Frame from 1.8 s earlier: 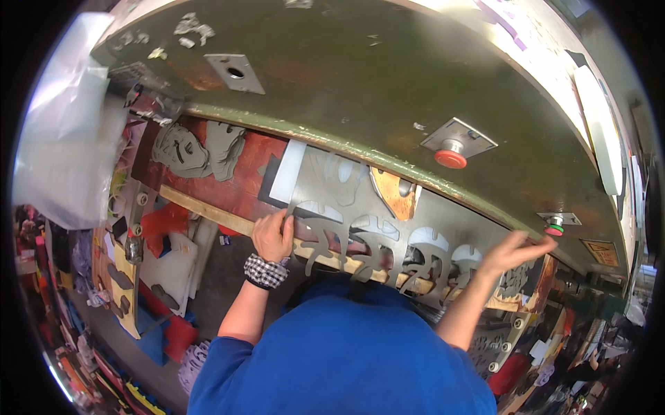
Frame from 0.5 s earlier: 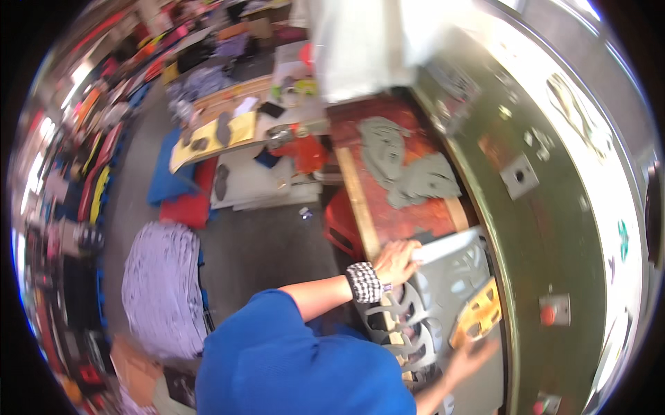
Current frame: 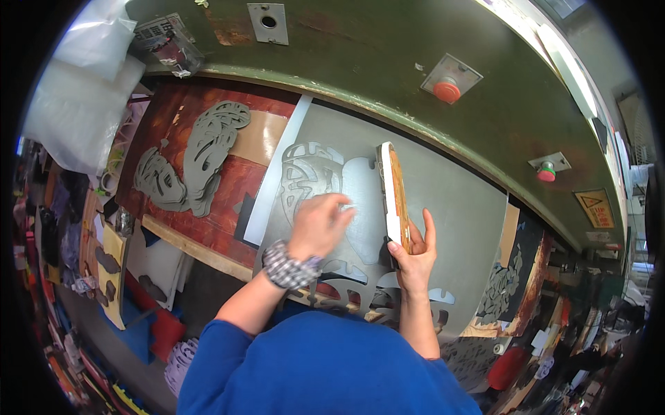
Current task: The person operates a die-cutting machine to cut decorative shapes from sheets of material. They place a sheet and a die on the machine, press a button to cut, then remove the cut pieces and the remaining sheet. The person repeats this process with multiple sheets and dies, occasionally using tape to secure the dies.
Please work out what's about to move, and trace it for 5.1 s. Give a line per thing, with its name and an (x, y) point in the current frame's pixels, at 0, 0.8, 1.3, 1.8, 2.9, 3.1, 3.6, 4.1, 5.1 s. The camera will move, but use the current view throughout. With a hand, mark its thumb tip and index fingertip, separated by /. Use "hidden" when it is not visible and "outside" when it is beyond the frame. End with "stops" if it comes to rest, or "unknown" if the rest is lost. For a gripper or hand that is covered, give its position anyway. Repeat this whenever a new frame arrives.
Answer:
yellow wooden-backed cutting die: (393, 199) (437, 212) (415, 186) (415, 186) (423, 214) (430, 222) (467, 249) (462, 226) (462, 188)
large grey material sheet: (442, 213) (442, 213) (411, 193) (408, 173) (402, 215) (402, 215) (402, 215) (402, 215) (365, 188)
grey cut-out piece: hidden hidden hidden hidden hidden hidden (402, 223) (407, 201) hidden
left hand: (349, 213)/(344, 205) (336, 212)/(330, 179) (264, 194)/(259, 187) (280, 149)/(279, 158) (336, 212)/(338, 199) (424, 225)/(416, 223) (384, 220)/(381, 199) (381, 201)/(391, 183) (277, 136)/(271, 129)
right hand: (386, 243)/(422, 210) (418, 254)/(463, 234) (497, 189)/(531, 196) (512, 190)/(544, 206) (414, 255)/(455, 232) (429, 267)/(464, 245) (461, 286)/(491, 277) (447, 258)/(489, 248) (508, 182)/(544, 196)

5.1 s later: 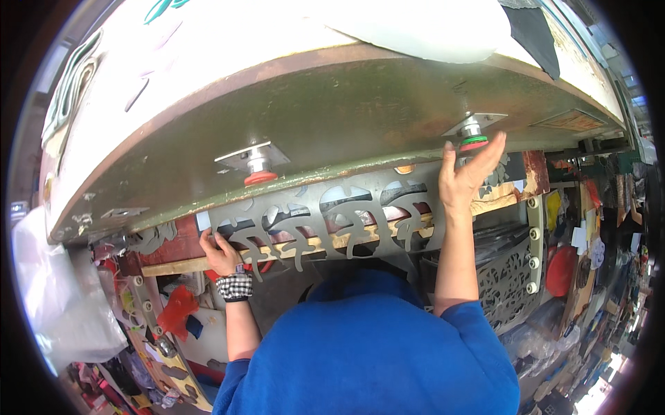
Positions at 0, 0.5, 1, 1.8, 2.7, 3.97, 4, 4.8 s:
yellow wooden-backed cutting die: (405, 169) (405, 169) (416, 219) (460, 264) (506, 282) stops
large grey material sheet: (317, 216) (334, 213) (342, 245) stops
bunch of grey cut-out pieces: hidden hidden hidden (431, 249) (355, 291) (304, 300) (304, 301) (259, 318)
left hand: (216, 233)/(208, 229) (217, 254)/(222, 255) (220, 302)/(213, 296) (425, 259)/(422, 265) (346, 332)/(354, 319) (328, 344)/(338, 334) (328, 343)/(336, 334) (292, 357)/(297, 345)
right hand: (445, 148)/(500, 140) (465, 205)/(470, 201) (403, 265)/(435, 233) (476, 300)/(471, 263) (467, 303)/(477, 293) (366, 344)/(357, 336) (365, 343)/(358, 335) (317, 343)/(311, 346)

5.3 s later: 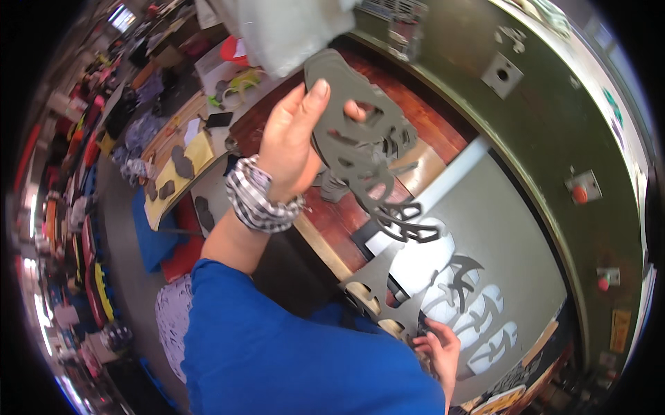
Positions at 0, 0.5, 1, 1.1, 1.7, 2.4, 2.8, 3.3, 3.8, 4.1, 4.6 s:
yellow wooden-backed cutting die: (499, 402) (499, 402) (499, 402) (499, 402) (501, 394) (497, 407) (498, 400) (508, 384) (480, 310) (466, 286) (453, 224)
large grey material sheet: (483, 265) (483, 265) (468, 274) (468, 281) (463, 279) (502, 325) (475, 295) (470, 288) (484, 273) stops
bunch of grey cut-out pieces: (359, 140) (377, 140) stops
left hand: (317, 82)/(346, 88) (313, 157)/(330, 141) (374, 258)/(377, 237) (373, 252)/(374, 235) (402, 201)/(401, 178) (485, 366)/(495, 364) (407, 261)/(418, 248) (375, 244)/(377, 223) (468, 311)/(470, 295) (444, 286)/(441, 280) (404, 237)/(402, 233)
right hand: (427, 333)/(428, 321) (442, 332)/(442, 322) (485, 378)/(493, 382) (483, 378)/(491, 382) (473, 392)/(491, 401) outside/(494, 403) outside/(497, 396) (493, 412)/(504, 384) (478, 358)/(478, 317) (462, 333)/(458, 299) (416, 253)/(463, 232)

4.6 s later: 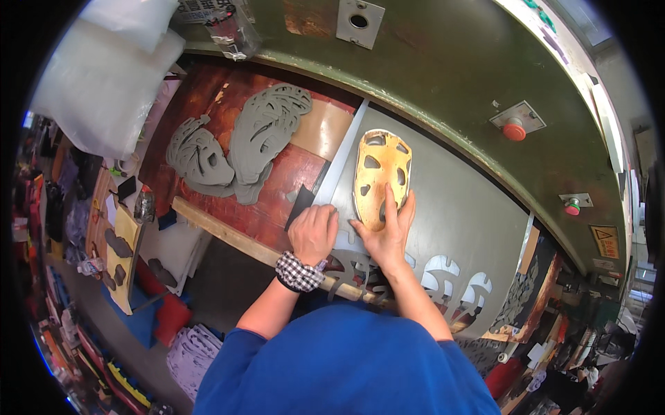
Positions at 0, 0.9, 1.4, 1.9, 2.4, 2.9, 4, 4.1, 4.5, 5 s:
yellow wooden-backed cutting die: (381, 178) (361, 184) (352, 186) (343, 221) (364, 266) (420, 285) (417, 256) (417, 256) (417, 256) (392, 285)
large grey material sheet: (431, 223) (412, 296) (428, 312) (382, 343) (382, 343) (382, 343) (407, 285) (406, 284) (411, 288) (415, 313)
grey cut-out piece: hidden hidden hidden hidden hidden (340, 266) hidden hidden (350, 217) (350, 217)
left hand: (335, 214)/(330, 211) (300, 225)/(296, 228) (288, 224)/(284, 229) (296, 262)/(296, 251) (334, 284)/(336, 278) (319, 278)/(312, 269) (304, 236)/(301, 235) (304, 236)/(301, 235) (292, 248)/(292, 252) (306, 291)/(307, 285)
right hand: (355, 223)/(394, 183) (522, 298)/(546, 319) (486, 309)/(487, 308) (332, 280)/(365, 259) (346, 321)/(392, 283) (391, 329)/(433, 305) (523, 295)/(545, 316) (514, 299)/(535, 314) (487, 321)/(491, 320) (364, 309)/(405, 294)

